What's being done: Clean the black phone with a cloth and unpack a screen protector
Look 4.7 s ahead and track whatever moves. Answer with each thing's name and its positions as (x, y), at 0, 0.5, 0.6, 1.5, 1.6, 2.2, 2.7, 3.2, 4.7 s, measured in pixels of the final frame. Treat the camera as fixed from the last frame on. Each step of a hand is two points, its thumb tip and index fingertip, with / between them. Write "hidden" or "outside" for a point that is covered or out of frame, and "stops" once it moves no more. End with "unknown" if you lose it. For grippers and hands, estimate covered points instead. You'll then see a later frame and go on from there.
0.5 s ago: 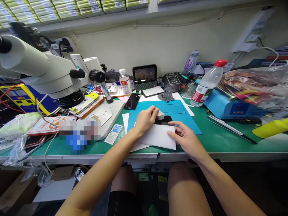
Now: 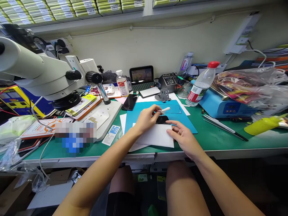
white cleaning cloth: (163, 110) (145, 116) (141, 115) (187, 111) (188, 110) (176, 108) (176, 108) hidden hidden
black phone: (161, 120) (161, 120) (161, 120) (161, 120) (161, 120) (157, 123) (160, 121) (171, 109) (167, 109)
white paper sleeve: (154, 135) (152, 135) (152, 135) (155, 139) (158, 140) (159, 145) (159, 146) (160, 147) (150, 139)
left hand: (160, 112)/(161, 112) (143, 115)/(143, 113) (139, 115)/(140, 111) (177, 106)/(184, 102) (180, 104)/(186, 101) (150, 131)/(152, 115) (154, 127)/(157, 115) (164, 114)/(166, 105) (151, 150)/(152, 127)
right hand: (166, 129)/(165, 122) (167, 130)/(165, 123) (167, 130)/(165, 123) (166, 132)/(163, 126) (167, 133)/(164, 127) (170, 135)/(166, 130) (170, 134)/(166, 130) (171, 134)/(166, 130) (169, 136)/(166, 135)

